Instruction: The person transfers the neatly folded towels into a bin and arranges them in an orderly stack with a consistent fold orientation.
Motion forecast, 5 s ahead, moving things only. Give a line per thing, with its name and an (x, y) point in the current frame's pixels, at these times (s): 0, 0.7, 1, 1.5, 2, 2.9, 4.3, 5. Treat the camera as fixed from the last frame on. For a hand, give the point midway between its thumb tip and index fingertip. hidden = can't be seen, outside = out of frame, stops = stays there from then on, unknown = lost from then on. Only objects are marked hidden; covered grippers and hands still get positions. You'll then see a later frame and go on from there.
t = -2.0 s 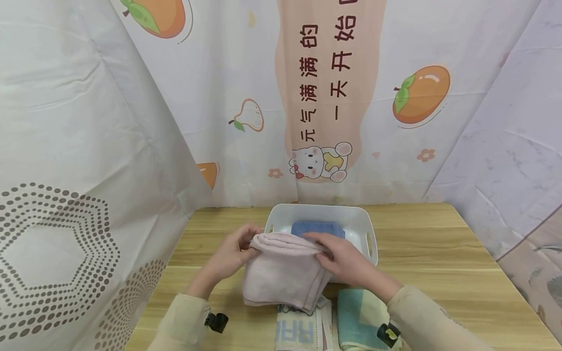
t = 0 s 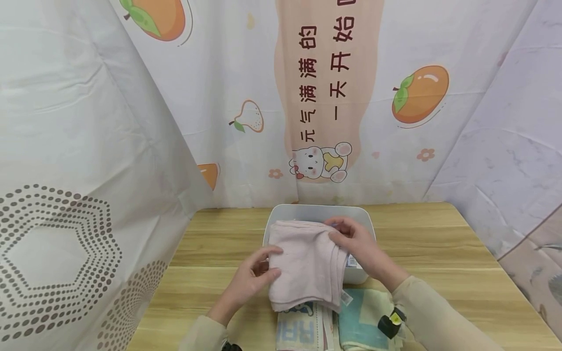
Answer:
pink folded towel: (306, 263) (308, 267) (306, 263) (299, 253) (295, 246) (303, 251) (315, 239) (318, 231)
left hand: (279, 264) (284, 258) (286, 255) (277, 245) (270, 238) (270, 243) (291, 231) (297, 223)
right hand: (326, 231) (327, 234) (325, 235) (325, 236) (325, 241) (323, 248) (333, 234) (336, 224)

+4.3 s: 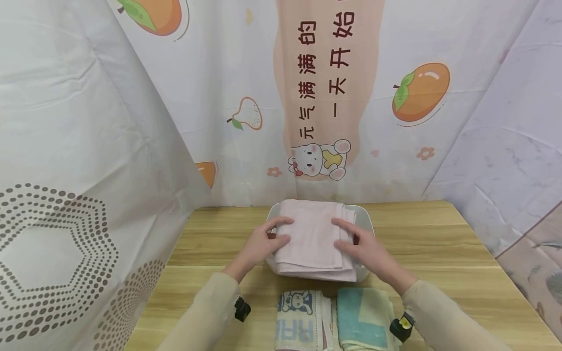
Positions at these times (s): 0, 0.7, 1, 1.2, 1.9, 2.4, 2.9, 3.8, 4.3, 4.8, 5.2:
left hand: (290, 230) (296, 222) (299, 222) (300, 224) (300, 236) (298, 236) (295, 239) (294, 242) (294, 243) (293, 243) (289, 237)
right hand: (332, 232) (335, 223) (334, 221) (334, 222) (330, 233) (329, 238) (333, 238) (336, 245) (337, 246) (338, 246) (342, 243)

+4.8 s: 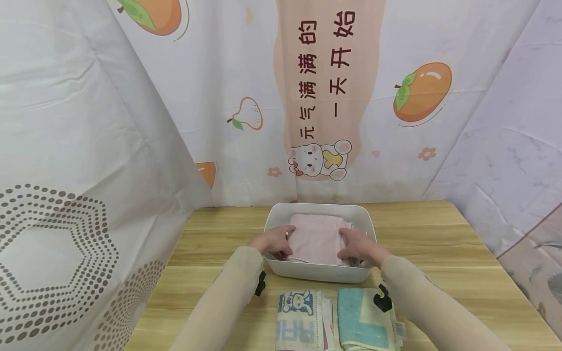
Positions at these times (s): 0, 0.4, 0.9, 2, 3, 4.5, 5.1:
left hand: (293, 243) (290, 237) (277, 227) (266, 230) stops
right hand: (338, 246) (342, 244) (349, 242) (375, 244) (392, 274) (381, 301) (381, 308)

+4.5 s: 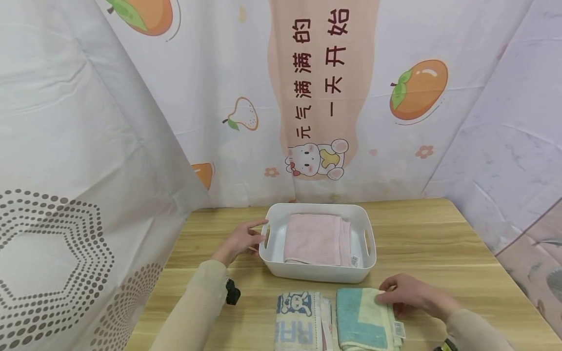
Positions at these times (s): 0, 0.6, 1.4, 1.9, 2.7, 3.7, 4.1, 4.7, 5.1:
teal and yellow folded towel: (364, 319) (364, 319) (363, 320) (363, 320) (364, 318) (365, 292) (353, 278) (339, 257) (333, 253)
left hand: (264, 231) (264, 230) (263, 230) (263, 230) (264, 230) (263, 230) (280, 234) (309, 262) (315, 258)
right hand: (379, 301) (379, 308) (379, 311) (380, 311) (380, 307) (373, 280) (364, 263) (355, 243) (350, 237)

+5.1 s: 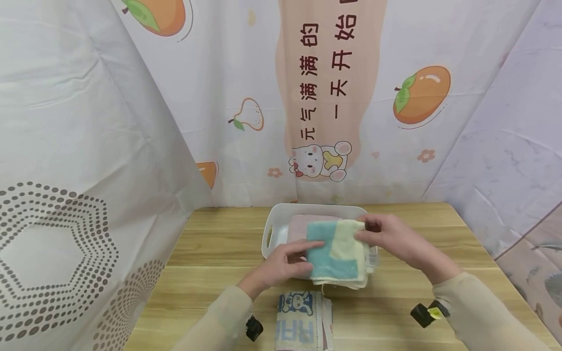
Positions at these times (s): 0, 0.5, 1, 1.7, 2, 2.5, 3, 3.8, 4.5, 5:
teal and yellow folded towel: (337, 252) (331, 237) (325, 228) (322, 228) (321, 231) (320, 237) (318, 239) stops
left hand: (318, 257) (315, 239) (310, 226) (310, 223) (309, 225) (308, 233) (308, 237) (308, 239) stops
right hand: (353, 237) (348, 216) (345, 215) (335, 223) (333, 225) (331, 235) (330, 239) (330, 242) stops

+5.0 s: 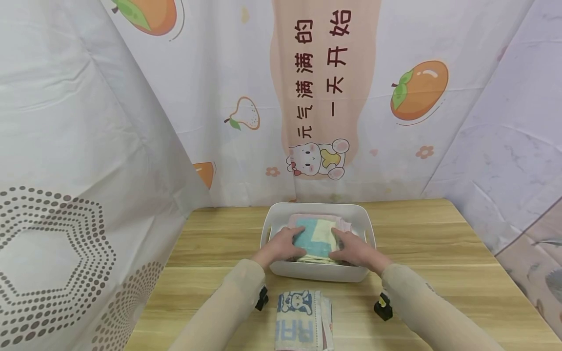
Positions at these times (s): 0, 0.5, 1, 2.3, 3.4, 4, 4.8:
left hand: (304, 242) (302, 243) (299, 245) (287, 290) (281, 302) (283, 304) (291, 304)
right hand: (330, 244) (331, 244) (336, 243) (334, 291) (331, 305) (329, 307) (325, 307)

